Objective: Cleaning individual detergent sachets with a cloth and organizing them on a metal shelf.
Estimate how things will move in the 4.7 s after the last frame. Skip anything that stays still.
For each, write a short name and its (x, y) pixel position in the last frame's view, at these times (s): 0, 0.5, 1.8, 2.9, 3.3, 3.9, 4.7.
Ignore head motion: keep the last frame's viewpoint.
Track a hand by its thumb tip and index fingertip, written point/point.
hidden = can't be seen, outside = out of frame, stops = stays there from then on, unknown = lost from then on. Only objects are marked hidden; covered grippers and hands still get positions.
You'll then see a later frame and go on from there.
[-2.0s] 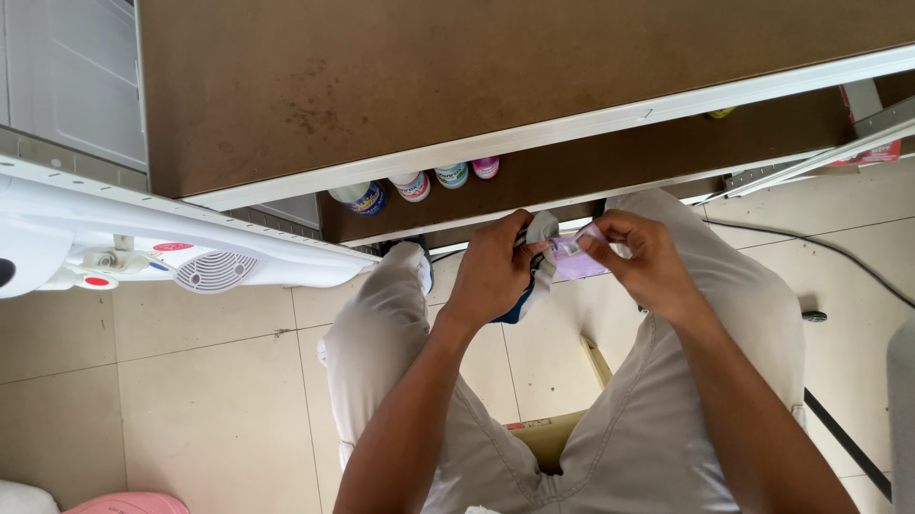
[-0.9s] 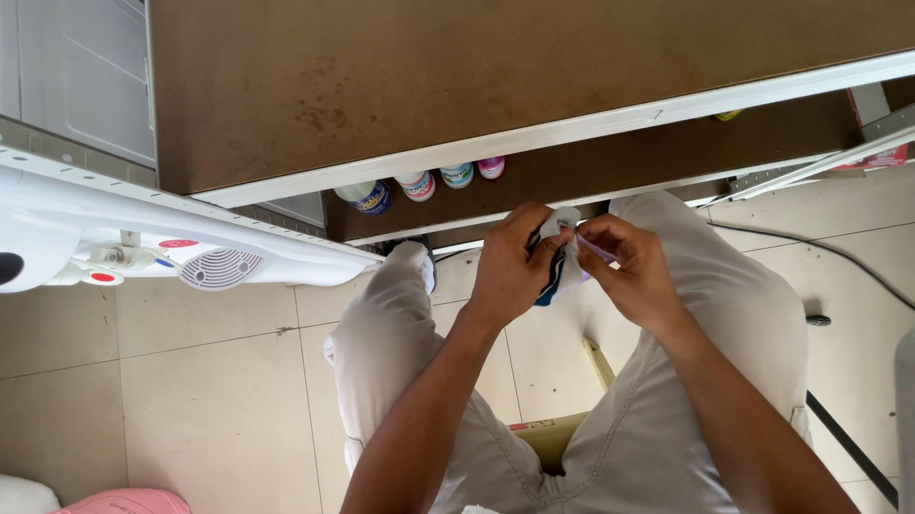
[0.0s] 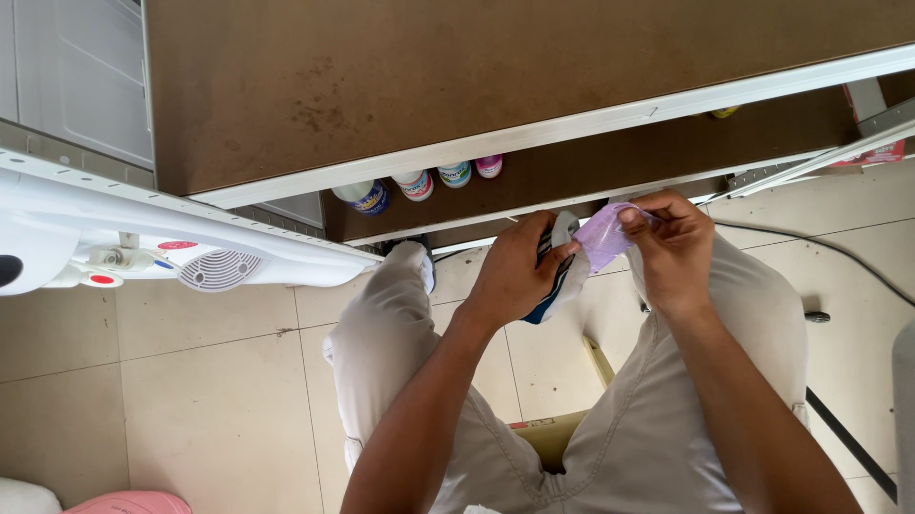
striped cloth with blue and grey edges: (558, 267) (534, 254) (553, 221) (556, 224) (556, 223) (579, 240) (559, 272)
purple Downy sachet: (605, 236) (596, 231) (602, 226) (611, 215) (610, 215) (614, 201) (585, 215)
left hand: (570, 247)/(561, 228) (544, 233)/(544, 212) (596, 255)/(579, 194) (583, 261)/(602, 233) (593, 267)/(607, 238) (607, 285)/(622, 243) (590, 233)/(585, 244)
right hand: (619, 212)/(628, 211) (634, 206)/(633, 206) (620, 246)/(615, 238) (701, 185)/(589, 179) (681, 210)/(577, 191) (679, 218)/(674, 191) (602, 263)/(611, 169)

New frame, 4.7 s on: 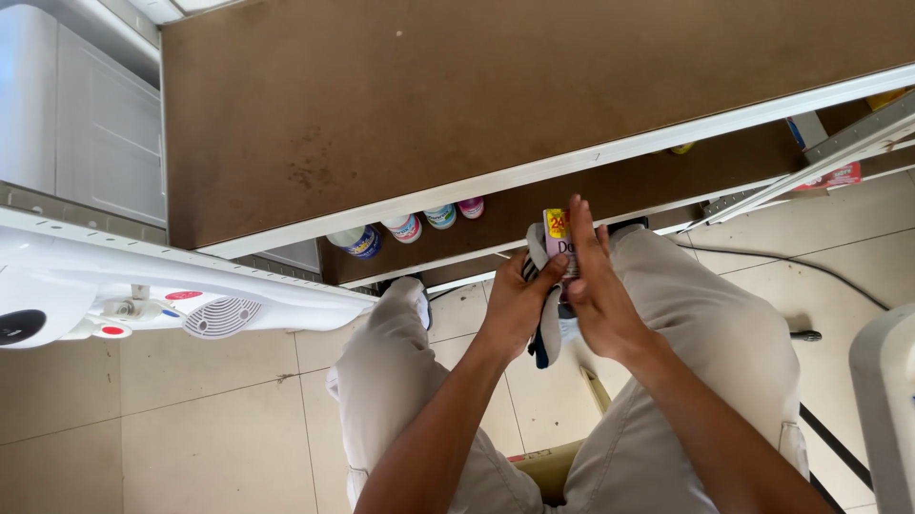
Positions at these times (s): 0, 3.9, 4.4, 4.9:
striped cloth with blue and grey edges: (543, 300) hidden hidden (504, 281)
purple Downy sachet: (560, 246) outside outside outside
right hand: (578, 288)/(580, 201) outside outside outside

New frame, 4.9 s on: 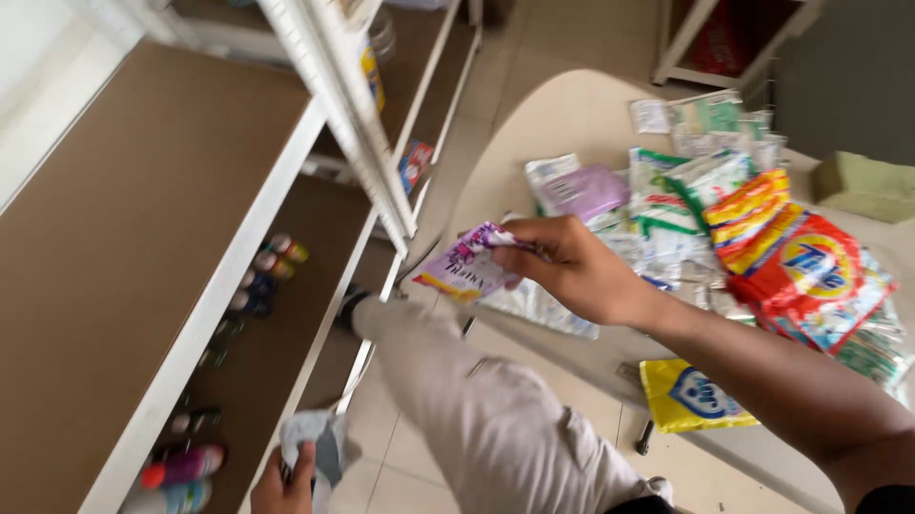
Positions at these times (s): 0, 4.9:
striped cloth with blue and grey edges: (315, 450) (238, 505)
purple Downy sachet: (469, 263) (314, 450)
right hand: (502, 257)/(483, 263) (312, 490)/(268, 447)

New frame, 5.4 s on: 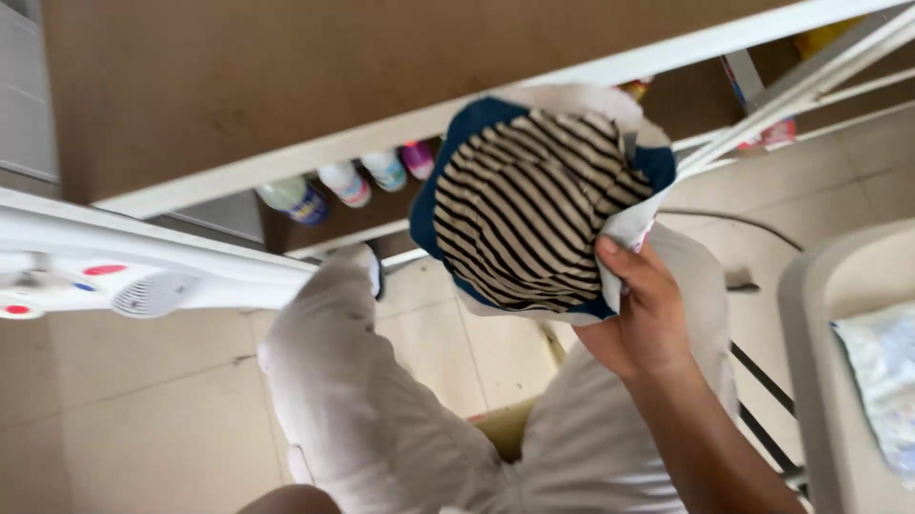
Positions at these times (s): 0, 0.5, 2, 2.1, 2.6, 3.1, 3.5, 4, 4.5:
striped cloth with blue and grey edges: (536, 204) (484, 247) (448, 254) (446, 252) (478, 267) (476, 274) (482, 247) (506, 247) (496, 240)
purple Downy sachet: (629, 236) (530, 232) (502, 273) (497, 275) (517, 267) (519, 264) (530, 245) (549, 252) (549, 274)
left hand: (452, 316)/(421, 189) (502, 226)/(492, 187) (433, 206)/(447, 207) (441, 209)/(447, 201) (487, 224)/(481, 242) (478, 211)/(483, 241) (490, 236)/(470, 195) (547, 280)/(542, 217) (535, 275)/(529, 211)
right hand: (598, 243)/(573, 200) (541, 254)/(509, 227) (493, 282)/(489, 276) (491, 285)/(486, 279) (502, 279)/(508, 265) (531, 277)/(515, 237) (550, 271)/(538, 244) (581, 241)/(527, 236) (590, 244)/(520, 231)

